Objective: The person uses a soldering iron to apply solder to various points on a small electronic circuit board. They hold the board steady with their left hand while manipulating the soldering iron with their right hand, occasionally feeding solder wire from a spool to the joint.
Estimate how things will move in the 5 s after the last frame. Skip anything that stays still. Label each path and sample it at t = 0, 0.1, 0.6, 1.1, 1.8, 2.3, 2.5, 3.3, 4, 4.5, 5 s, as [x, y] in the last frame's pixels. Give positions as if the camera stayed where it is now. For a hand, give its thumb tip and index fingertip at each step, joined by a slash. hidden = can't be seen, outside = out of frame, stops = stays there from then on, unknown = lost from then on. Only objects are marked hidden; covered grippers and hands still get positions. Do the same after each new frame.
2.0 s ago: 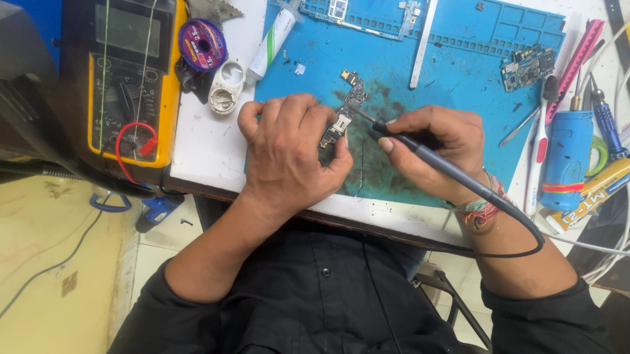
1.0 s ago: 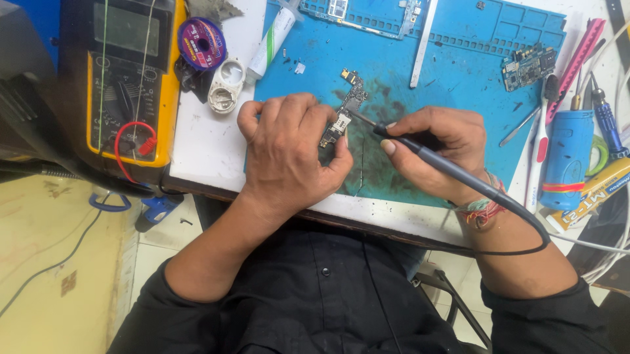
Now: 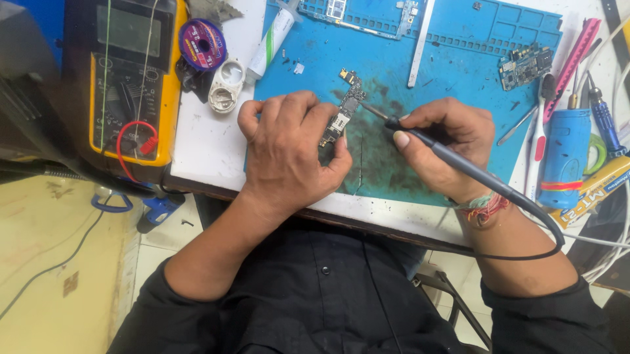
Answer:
dark grey soldering iron: [450, 157] [452, 158] [441, 157] [438, 157] stops
left hand: [341, 140]/[331, 111] [339, 140]/[334, 110] [322, 128]/[335, 99] [320, 121]/[327, 107] stops
right hand: [402, 134]/[410, 125] [403, 135]/[412, 128] [391, 138]/[405, 130] [389, 139]/[400, 128] [387, 138]/[397, 126] [387, 138]/[397, 127] [388, 136]/[399, 125] [386, 142]/[396, 130] stops

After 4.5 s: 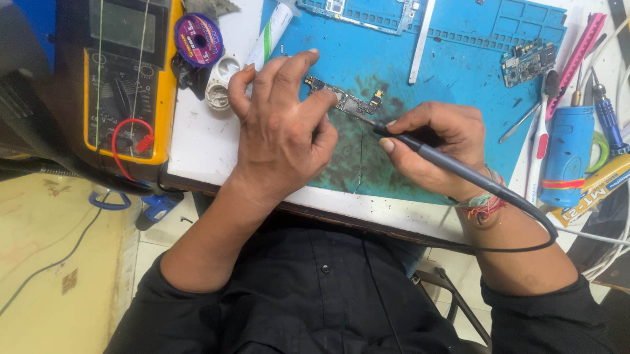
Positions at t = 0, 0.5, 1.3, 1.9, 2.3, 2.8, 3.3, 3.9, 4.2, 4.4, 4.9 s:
dark grey soldering iron: [438, 157] [437, 155] [438, 153] [442, 154] [442, 157] [441, 154] [438, 154] [437, 158] [436, 156] [442, 154] [410, 144]
right hand: [387, 141]/[396, 131] [387, 138]/[396, 127] [390, 134]/[400, 124] [393, 134]/[403, 125] [394, 135]/[404, 127] [393, 134]/[403, 125] [389, 136]/[397, 125] [387, 138]/[396, 127] [388, 135]/[396, 125] [395, 131]/[402, 118] [384, 135]/[380, 108]

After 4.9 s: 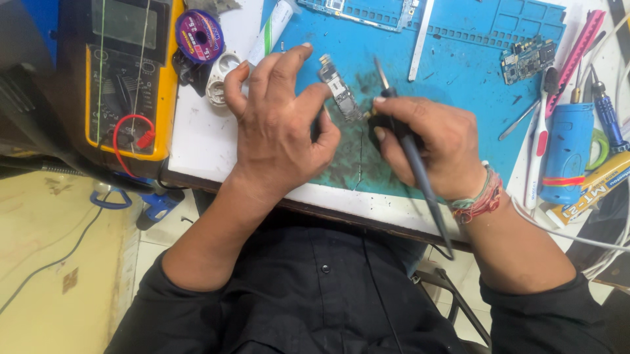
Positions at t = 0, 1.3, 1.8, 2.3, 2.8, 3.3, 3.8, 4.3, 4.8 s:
dark grey soldering iron: [408, 141] [433, 157] [434, 157] [433, 156] stops
left hand: [322, 118]/[320, 98] [341, 136]/[334, 90] stops
right hand: [382, 132]/[377, 104] [383, 142]/[393, 131] [383, 142]/[392, 132] [383, 139]/[392, 128] [385, 134]/[396, 123] stops

